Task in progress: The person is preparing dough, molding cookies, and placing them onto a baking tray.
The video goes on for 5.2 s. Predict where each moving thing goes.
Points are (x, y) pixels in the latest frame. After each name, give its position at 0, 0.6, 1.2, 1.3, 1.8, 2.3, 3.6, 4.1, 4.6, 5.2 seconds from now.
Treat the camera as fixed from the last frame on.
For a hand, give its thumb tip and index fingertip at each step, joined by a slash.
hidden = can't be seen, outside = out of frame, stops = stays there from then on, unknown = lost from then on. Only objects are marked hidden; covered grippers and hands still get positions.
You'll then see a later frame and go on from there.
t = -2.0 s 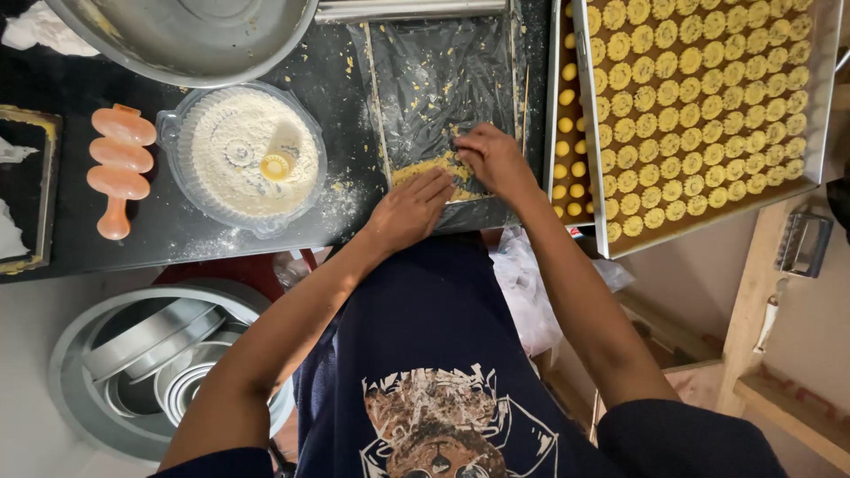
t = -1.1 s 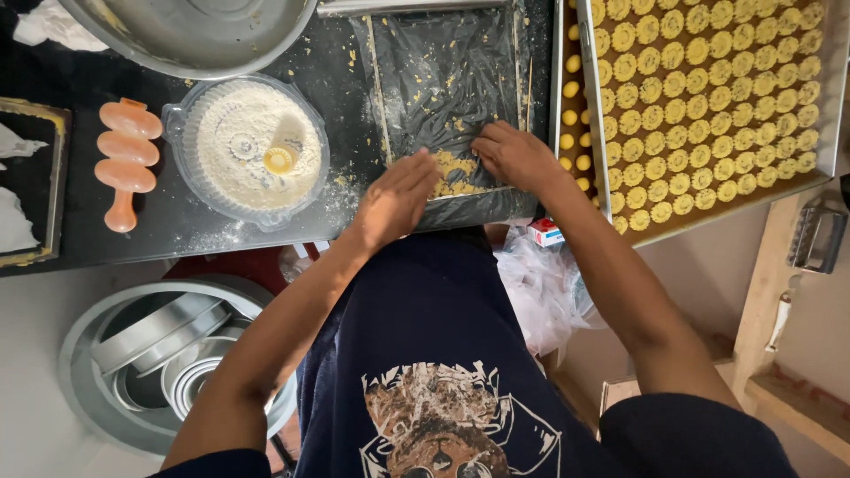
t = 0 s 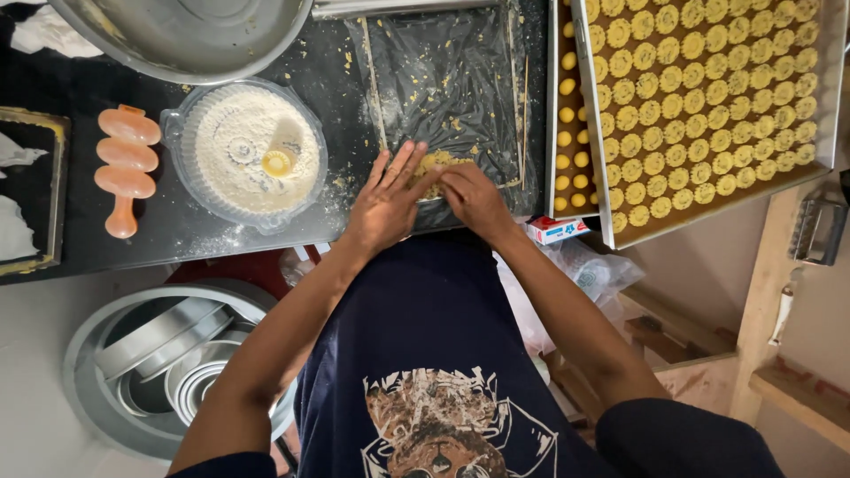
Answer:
yellow cookie dough scraps: (438, 171) (443, 168) (440, 176) (440, 175) (432, 178) (428, 179) (438, 182) (430, 183) (431, 185) (419, 184)
left hand: (412, 198)/(440, 164) (431, 203)/(441, 171) (429, 200)/(439, 164) (427, 200)/(438, 165) (419, 203)/(429, 169) (418, 203)/(427, 174) (435, 208)/(440, 175) (417, 206)/(420, 174) stops
right hand: (441, 188)/(440, 176) (462, 136)/(459, 127) (441, 163)/(444, 153) (441, 161)/(443, 152) (433, 167)/(435, 148) (433, 163)/(436, 155) (436, 148)/(429, 137) (424, 165)/(414, 152) (420, 160)/(416, 151) (408, 172)/(406, 163)

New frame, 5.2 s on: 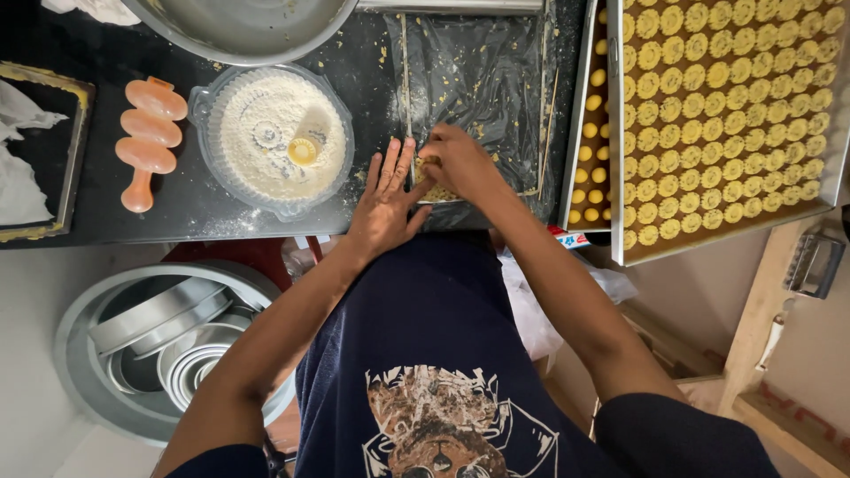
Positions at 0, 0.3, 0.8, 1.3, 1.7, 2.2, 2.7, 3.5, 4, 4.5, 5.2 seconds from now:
yellow cookie dough scraps: (434, 182) (434, 182) (444, 181) (436, 184) (452, 181) (468, 177) (478, 177) (469, 182) (471, 176) (450, 181) (446, 181)
left hand: (429, 209)/(437, 174) (429, 208)/(435, 174) (428, 207)/(440, 175) (409, 174)/(421, 150) (414, 172)/(425, 150) (454, 206)/(458, 168) (460, 210)/(469, 168) (462, 214)/(479, 174) (474, 192)/(483, 162) (452, 192)/(453, 162) (432, 193)/(432, 157)
right hand: (424, 169)/(423, 160) (424, 165)/(425, 160) (449, 159)/(428, 146) (437, 167)/(431, 152) (487, 158)/(486, 145) (487, 203)/(476, 173) (498, 197)/(492, 168) (494, 208)/(486, 184) (482, 204)/(481, 183) (461, 185)/(463, 161) (465, 204)/(451, 180)

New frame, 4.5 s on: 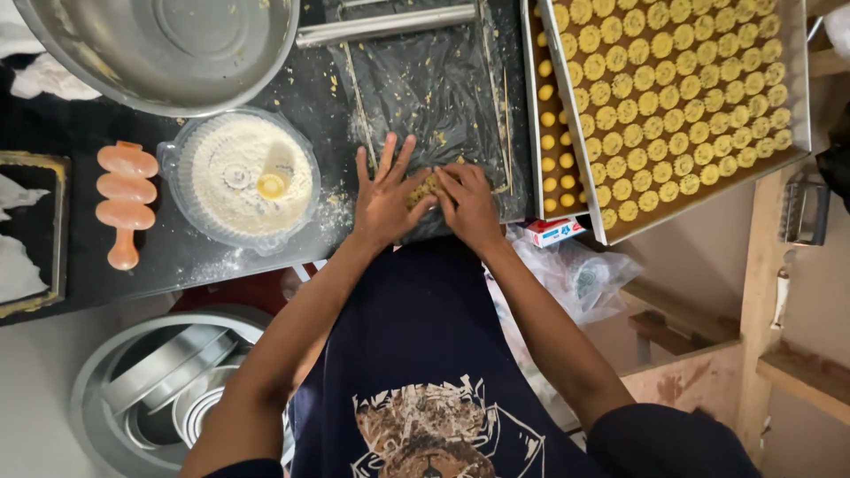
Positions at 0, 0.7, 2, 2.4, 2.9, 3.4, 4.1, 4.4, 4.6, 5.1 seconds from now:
yellow cookie dough scraps: (428, 190) (423, 190) (423, 188) (429, 183) (411, 187) (401, 198) stops
left hand: (432, 200)/(428, 171) (411, 204)/(405, 169) (414, 204)/(418, 174) (429, 197)/(424, 161) (413, 229)/(403, 195) (404, 235)/(385, 196) (382, 217)/(365, 197) (391, 219)/(367, 202) (386, 212)/(367, 199) (381, 223)/(373, 206)
right hand: (439, 192)/(436, 169) (446, 210)/(428, 189) (436, 199)/(433, 180) (455, 180)/(440, 154) (425, 214)/(418, 187) (417, 221)/(409, 199) (404, 233)/(382, 199) (405, 223)/(384, 203) (412, 216)/(387, 201) (405, 237)/(382, 208)

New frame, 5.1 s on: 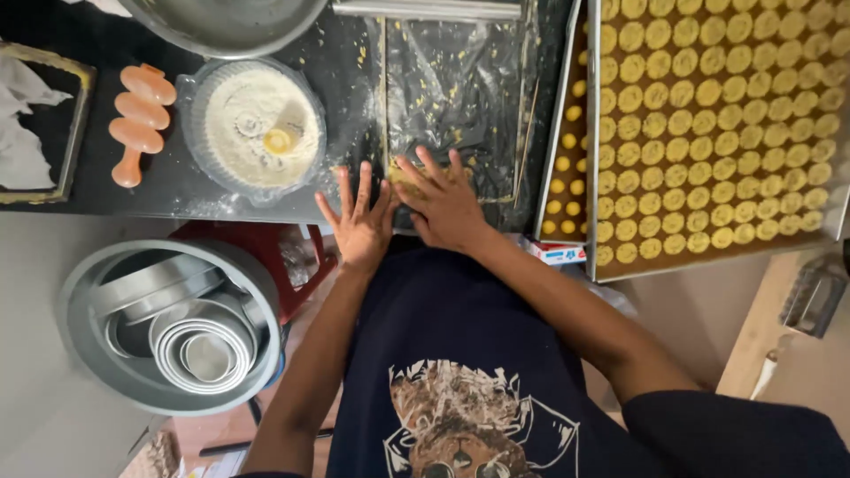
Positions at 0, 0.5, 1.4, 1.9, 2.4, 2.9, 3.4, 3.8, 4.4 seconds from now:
yellow cookie dough scraps: (414, 178) (414, 186) (408, 186) (410, 189) (411, 190) (429, 187) (422, 188) stops
left hand: (392, 204)/(387, 184) (396, 210)/(391, 172) (388, 181)/(387, 173) (390, 184)/(378, 137) (387, 186)/(380, 173) (431, 169)/(437, 135) (449, 176)/(451, 171) (456, 182)/(464, 175) (472, 185)/(468, 183)
right hand: (414, 222)/(397, 188) (414, 217)/(401, 187) (424, 169)/(397, 141) (427, 169)/(396, 140) (428, 165)/(396, 140) (477, 134)/(438, 108) (483, 120)/(444, 92) (481, 142)/(458, 125) (471, 144)/(455, 120)

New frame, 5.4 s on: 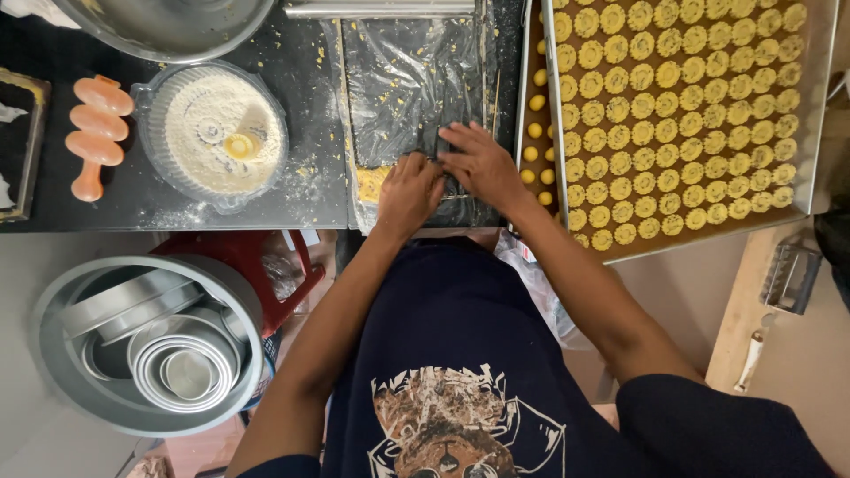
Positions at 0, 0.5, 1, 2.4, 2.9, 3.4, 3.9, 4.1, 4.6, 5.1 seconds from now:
left hand: (442, 181)/(438, 172) (439, 197)/(423, 151) (422, 192)/(404, 147) (401, 199)/(400, 169) (395, 196)/(395, 169) (392, 215)/(398, 183) (403, 197)/(406, 167) (409, 209)/(405, 169) (415, 203)/(404, 158) (402, 211)/(403, 179)
right hand: (443, 167)/(439, 156) (447, 175)/(445, 164) (451, 173)/(446, 158) (415, 208)/(402, 176) (411, 193)/(431, 126) (401, 192)/(419, 127) (443, 186)/(430, 172) (455, 195)/(436, 177) (431, 228)/(426, 187) (417, 209)/(412, 176)

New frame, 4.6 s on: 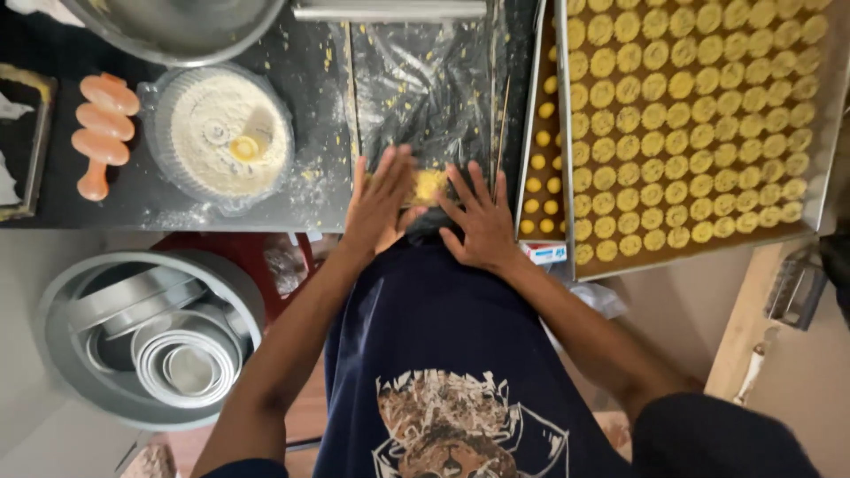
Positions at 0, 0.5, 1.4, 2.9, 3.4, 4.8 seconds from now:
left hand: (425, 207)/(414, 161) (412, 215)/(413, 183) (396, 197)/(391, 172) (432, 193)/(440, 174) (443, 196)/(451, 176) (458, 200)/(448, 172)
right hand: (441, 232)/(436, 191) (427, 213)/(422, 180) (428, 164)/(400, 143) (430, 156)/(401, 143) (442, 150)/(420, 129) (464, 195)/(446, 159)

